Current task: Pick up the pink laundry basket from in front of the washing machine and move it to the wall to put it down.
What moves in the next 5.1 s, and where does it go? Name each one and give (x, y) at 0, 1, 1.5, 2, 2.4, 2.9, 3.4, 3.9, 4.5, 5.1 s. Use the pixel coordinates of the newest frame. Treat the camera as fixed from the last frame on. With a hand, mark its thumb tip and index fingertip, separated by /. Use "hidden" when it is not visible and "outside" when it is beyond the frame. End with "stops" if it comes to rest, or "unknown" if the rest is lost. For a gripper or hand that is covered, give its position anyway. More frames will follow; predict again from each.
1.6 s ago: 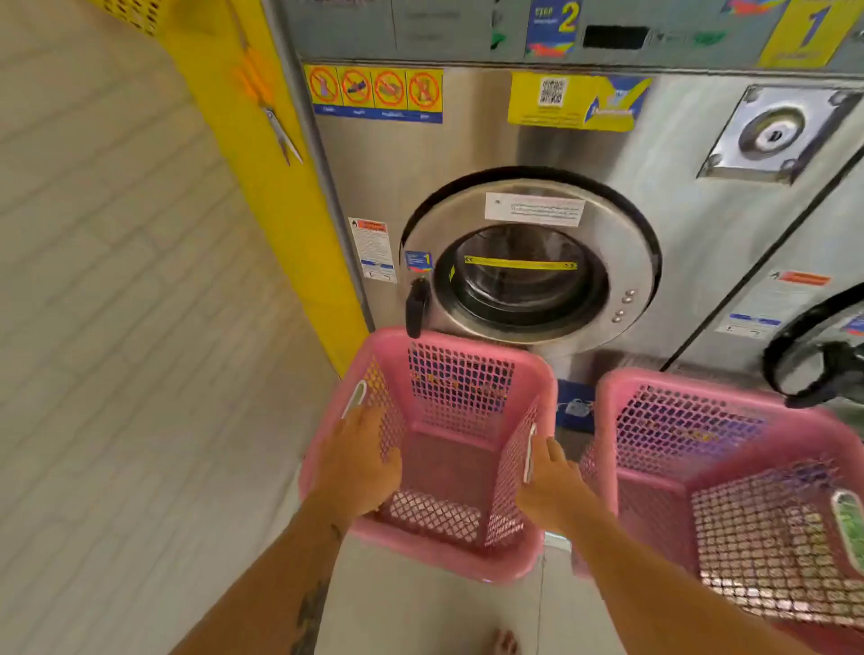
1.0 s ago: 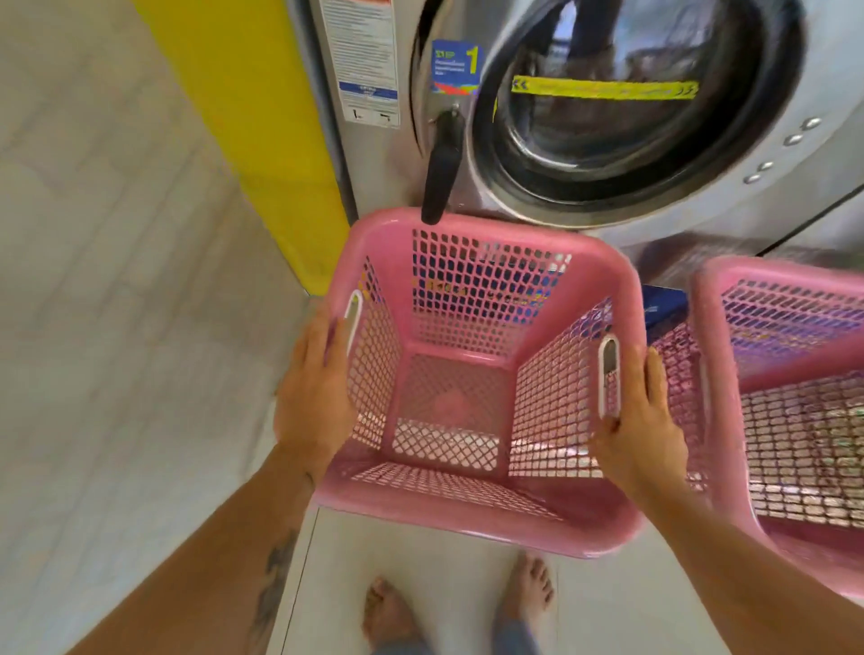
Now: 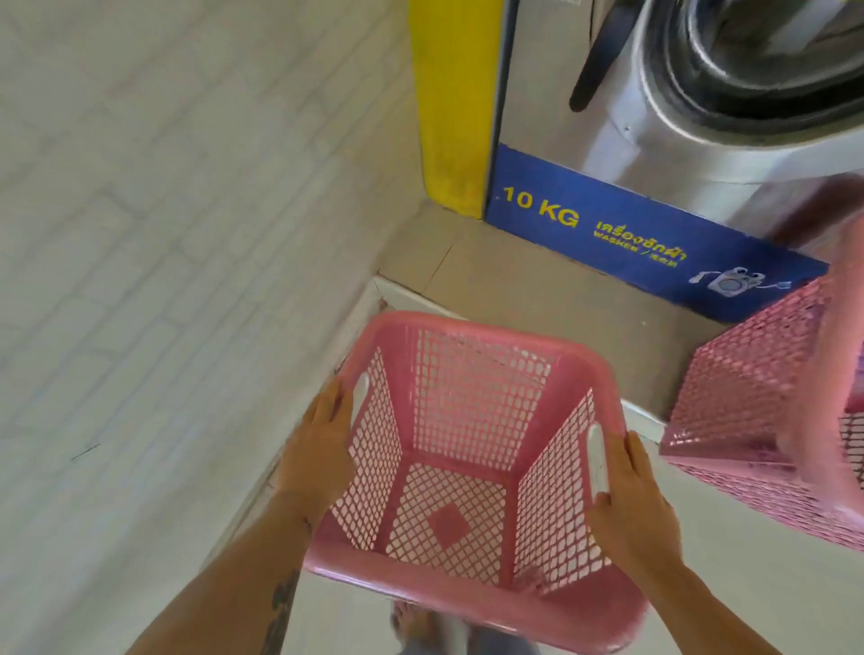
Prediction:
pink laundry basket: (463, 483) (435, 429) (406, 399) stops
pink laundry basket: (783, 398) (783, 398) (783, 398) (783, 398) (769, 402) (781, 459) (730, 564) (701, 563) (733, 603) (733, 603)
left hand: (343, 448)/(345, 378) (327, 423)/(332, 382) (632, 403)/(659, 379) outside (863, 400)/outside (805, 459)/(847, 374) (681, 555)/(722, 477) (623, 580)/(645, 500) outside unknown
right hand: (604, 501)/(616, 423) (539, 490)/(566, 435) outside/(860, 521) outside outside outside outside outside outside unknown

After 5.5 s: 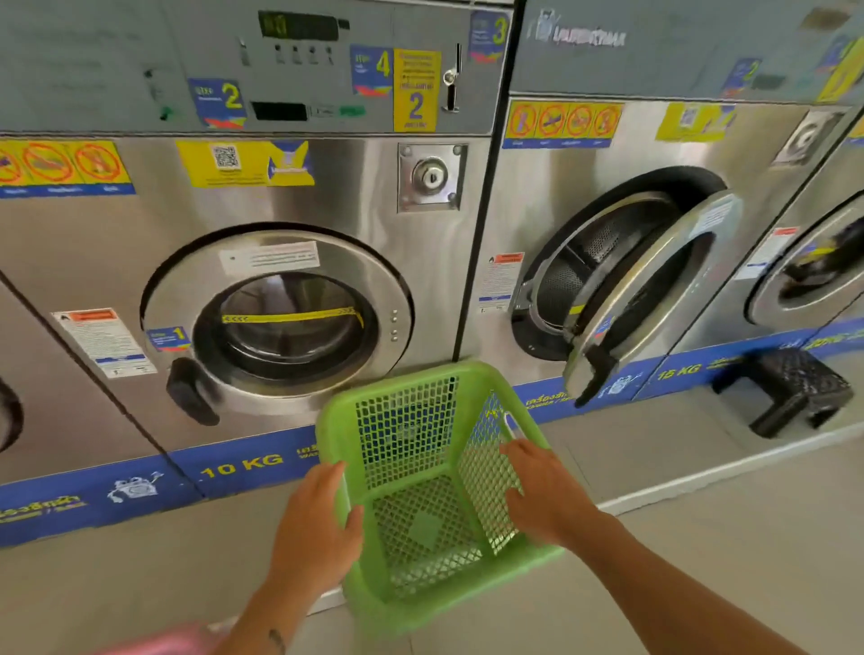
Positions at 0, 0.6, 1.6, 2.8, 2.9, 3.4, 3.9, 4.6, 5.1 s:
green laundry basket: (435, 497) (445, 494) outside outside outside outside outside outside hidden
left hand: (360, 503)/(345, 457) (360, 530)/(346, 474) outside/(284, 647) outside outside unknown
right hand: (517, 488)/(502, 443) (535, 469)/(514, 419) (551, 646)/(531, 558) outside outside outside unknown

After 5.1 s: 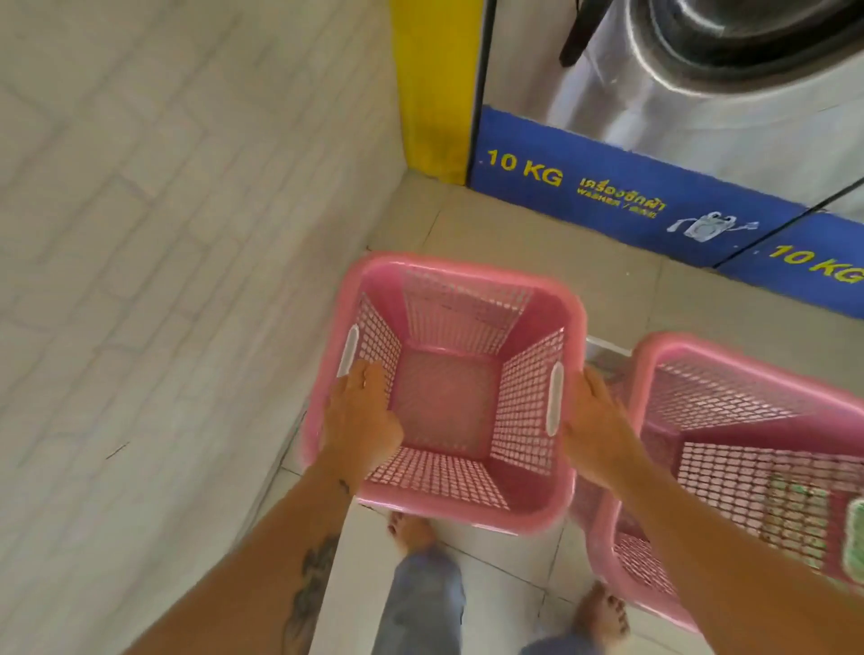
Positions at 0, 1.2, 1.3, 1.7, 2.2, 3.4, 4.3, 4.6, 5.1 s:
pink laundry basket: (445, 394) (400, 500) (396, 542) outside outside hidden hidden outside outside
left hand: (386, 412)/(381, 363) (202, 653)/(145, 559) outside unknown
right hand: (560, 433)/(560, 365) (589, 481)/(559, 378) (614, 536)/(578, 417) outside unknown

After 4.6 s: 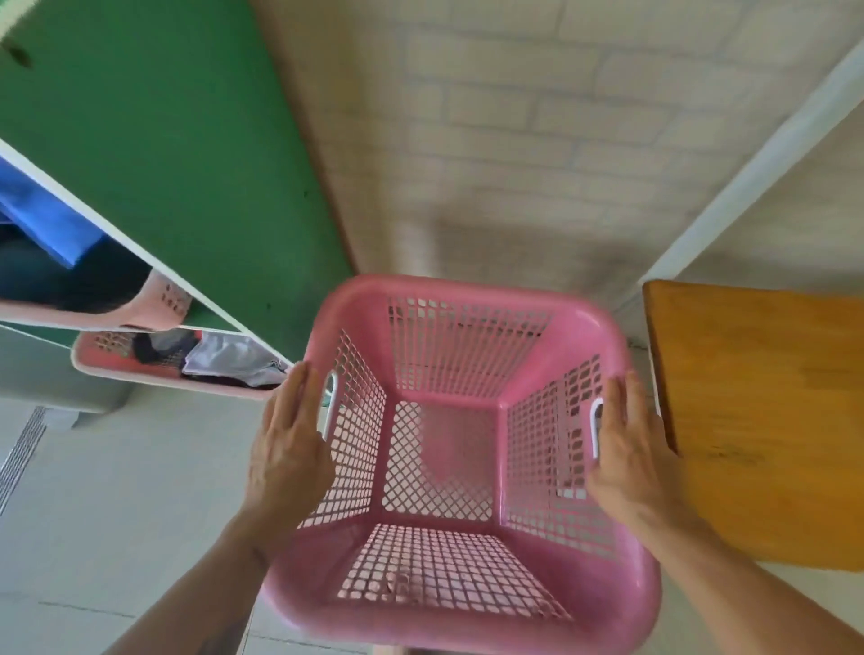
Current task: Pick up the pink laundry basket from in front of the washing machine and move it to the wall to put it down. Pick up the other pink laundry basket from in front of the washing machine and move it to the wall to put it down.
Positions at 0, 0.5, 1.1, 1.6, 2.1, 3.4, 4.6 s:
pink laundry basket: (456, 466) (446, 443) outside stops
left hand: (306, 445)/(319, 368) (319, 432)/(327, 367) outside unknown
right hand: (588, 474)/(617, 381) (581, 447)/(588, 373) unknown

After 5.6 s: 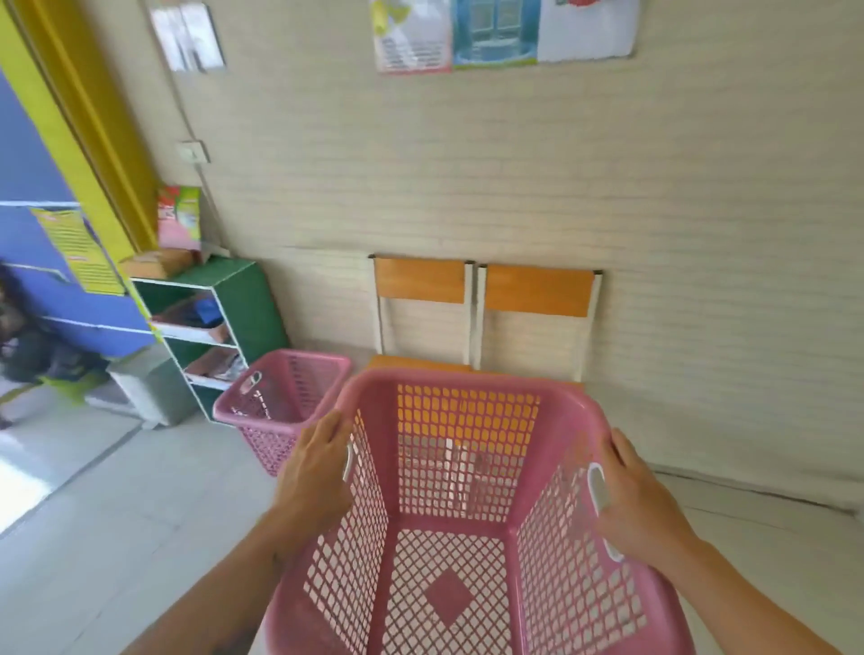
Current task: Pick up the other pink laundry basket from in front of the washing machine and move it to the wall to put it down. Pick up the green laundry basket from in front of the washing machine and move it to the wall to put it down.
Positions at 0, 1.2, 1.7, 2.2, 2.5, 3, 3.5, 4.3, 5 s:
pink laundry basket: (466, 533) (233, 322) (256, 325) (272, 377) (279, 394) stops
left hand: (343, 474)/(359, 397) (134, 280)/(146, 251) (190, 289)/(203, 267) (218, 342)/(239, 328) (228, 364)/(248, 347) (237, 353)/(253, 347) (270, 320)/(289, 316) (467, 407)/(493, 409) outside
right hand: (608, 494)/(600, 427) (304, 291)/(302, 254) (311, 307)/(319, 277) (300, 367)/(321, 340) (300, 384)/(325, 356) (300, 359)/(317, 346) (296, 340)/(318, 333) (473, 480)/(522, 481) unknown

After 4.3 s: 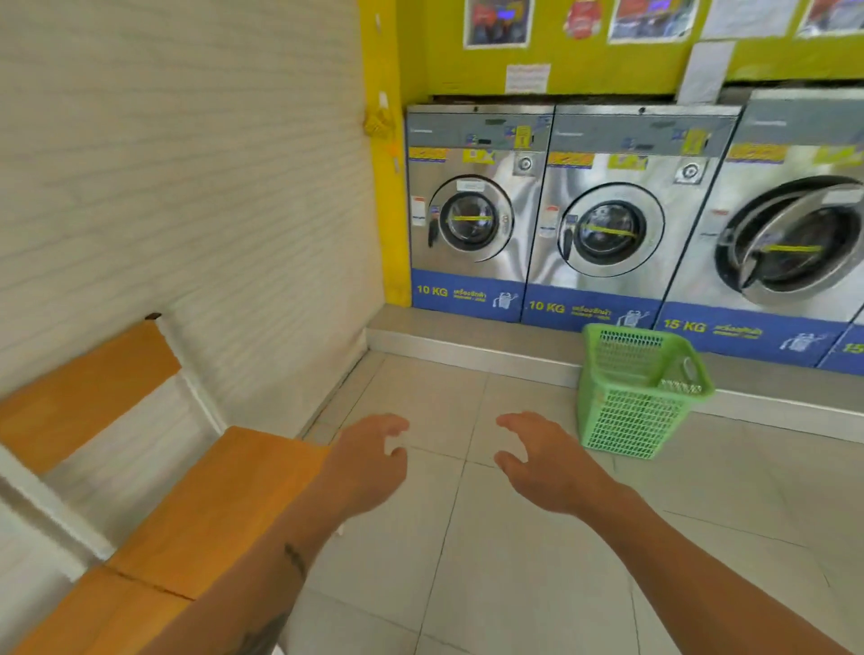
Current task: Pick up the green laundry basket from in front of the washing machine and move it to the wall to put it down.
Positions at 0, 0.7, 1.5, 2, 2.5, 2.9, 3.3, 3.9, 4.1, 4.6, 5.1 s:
green laundry basket: (637, 389) (637, 389) (637, 389) (632, 391) (633, 392) (644, 367) (628, 352) (585, 423) (572, 501) outside outside
left hand: (406, 438)/(416, 414) (604, 308)/(610, 293) (635, 304)/(629, 290) (612, 346)/(604, 333) (599, 341)/(598, 327) (609, 302)/(600, 284) (602, 301)/(581, 279) (630, 422)/(576, 384) (693, 595)/(610, 547) outside unknown
right hand: (502, 440)/(501, 404) (692, 314)/(697, 303) (716, 313)/(718, 299) (691, 365)/(691, 346) (702, 361)/(691, 341) (711, 321)/(699, 306) (692, 290)/(673, 265) (626, 317)/(592, 293) (611, 359)/(575, 345) (469, 535)/(436, 547) outside

